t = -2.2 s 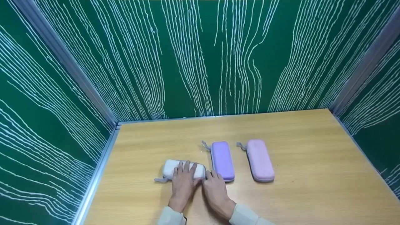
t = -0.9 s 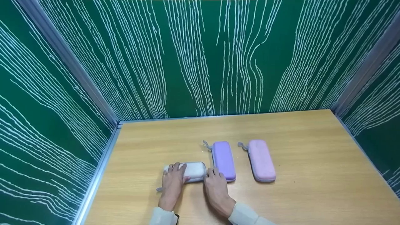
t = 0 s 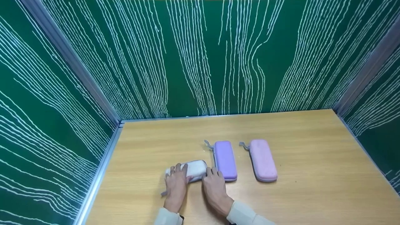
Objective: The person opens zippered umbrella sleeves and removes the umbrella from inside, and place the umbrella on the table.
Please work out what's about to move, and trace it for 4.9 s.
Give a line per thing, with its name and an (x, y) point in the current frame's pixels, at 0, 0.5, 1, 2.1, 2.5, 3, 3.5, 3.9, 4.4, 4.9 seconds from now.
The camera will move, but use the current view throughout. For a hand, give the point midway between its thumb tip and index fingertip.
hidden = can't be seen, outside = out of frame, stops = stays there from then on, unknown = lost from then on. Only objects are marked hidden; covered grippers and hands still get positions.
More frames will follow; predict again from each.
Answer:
right hand: (214, 175) (212, 176) (211, 177) (205, 179) (203, 180) (199, 181) (197, 184) (194, 181) (197, 184) (205, 178)

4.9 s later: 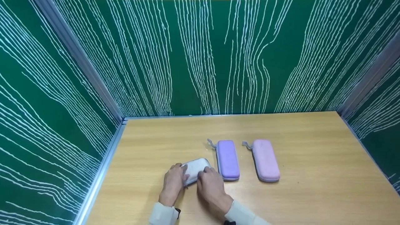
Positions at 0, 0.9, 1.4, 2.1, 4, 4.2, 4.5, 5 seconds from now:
light grey zippered umbrella case: (191, 173) (192, 174) (191, 175) (189, 174) (181, 179) stops
left hand: (197, 169) (197, 171) (197, 171) (193, 166) (174, 172) stops
right hand: (208, 177) (213, 162) (212, 163) (212, 164) (210, 178) (209, 179) (208, 181) (206, 182)

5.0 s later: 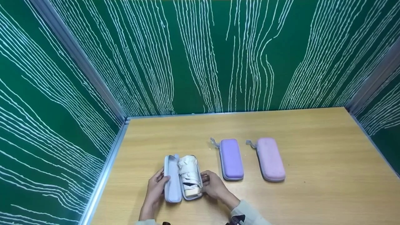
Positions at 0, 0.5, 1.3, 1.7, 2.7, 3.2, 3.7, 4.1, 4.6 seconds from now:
light grey zippered umbrella case: (182, 179) (182, 178) (183, 178) (182, 179) (183, 180) (183, 180) (178, 178) (171, 176) (162, 170)
folded white umbrella: (190, 176) (189, 175) (190, 175) (190, 175) (190, 175) (189, 174) (194, 165) (198, 163) (197, 162)
left hand: (175, 170) (175, 170) (176, 170) (176, 170) (176, 171) (176, 170) (171, 170) (163, 168) (155, 163)
right hand: (209, 183) (199, 177) (196, 177) (196, 174) (197, 171) (197, 171) (202, 164) (206, 162) (205, 160)

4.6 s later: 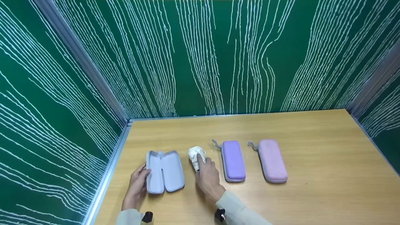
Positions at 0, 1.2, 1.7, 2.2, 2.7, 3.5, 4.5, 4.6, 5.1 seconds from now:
light grey zippered umbrella case: (164, 172) (171, 155) (172, 151) (173, 145) (175, 140) (179, 135) stops
folded white umbrella: (199, 163) (201, 154) (202, 150) (202, 147) (202, 144) (204, 139) stops
left hand: (157, 164) (165, 148) (166, 143) (167, 138) (169, 133) (173, 128) (170, 131) (173, 132) (205, 145)
right hand: (207, 162) (208, 151) (206, 149) (206, 145) (205, 147) (207, 143) (209, 141) (210, 141) (223, 144)

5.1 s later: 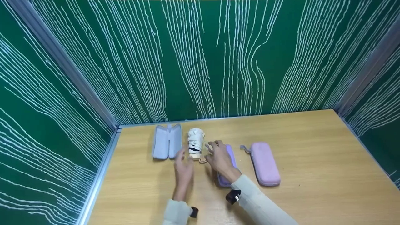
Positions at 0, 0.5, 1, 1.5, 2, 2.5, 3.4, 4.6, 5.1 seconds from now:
purple zippered umbrella case: (226, 166) (226, 166) (226, 166) (226, 165) (226, 166) (225, 168) (225, 169) (225, 172) (225, 174)
left hand: (197, 150) (225, 166) (239, 169) (242, 169) (241, 171) (240, 172) (238, 174) (232, 179) (229, 181)
right hand: (216, 148) (229, 151) (238, 151) (241, 149) (239, 146) (237, 145) (235, 147) (233, 152) (234, 154)

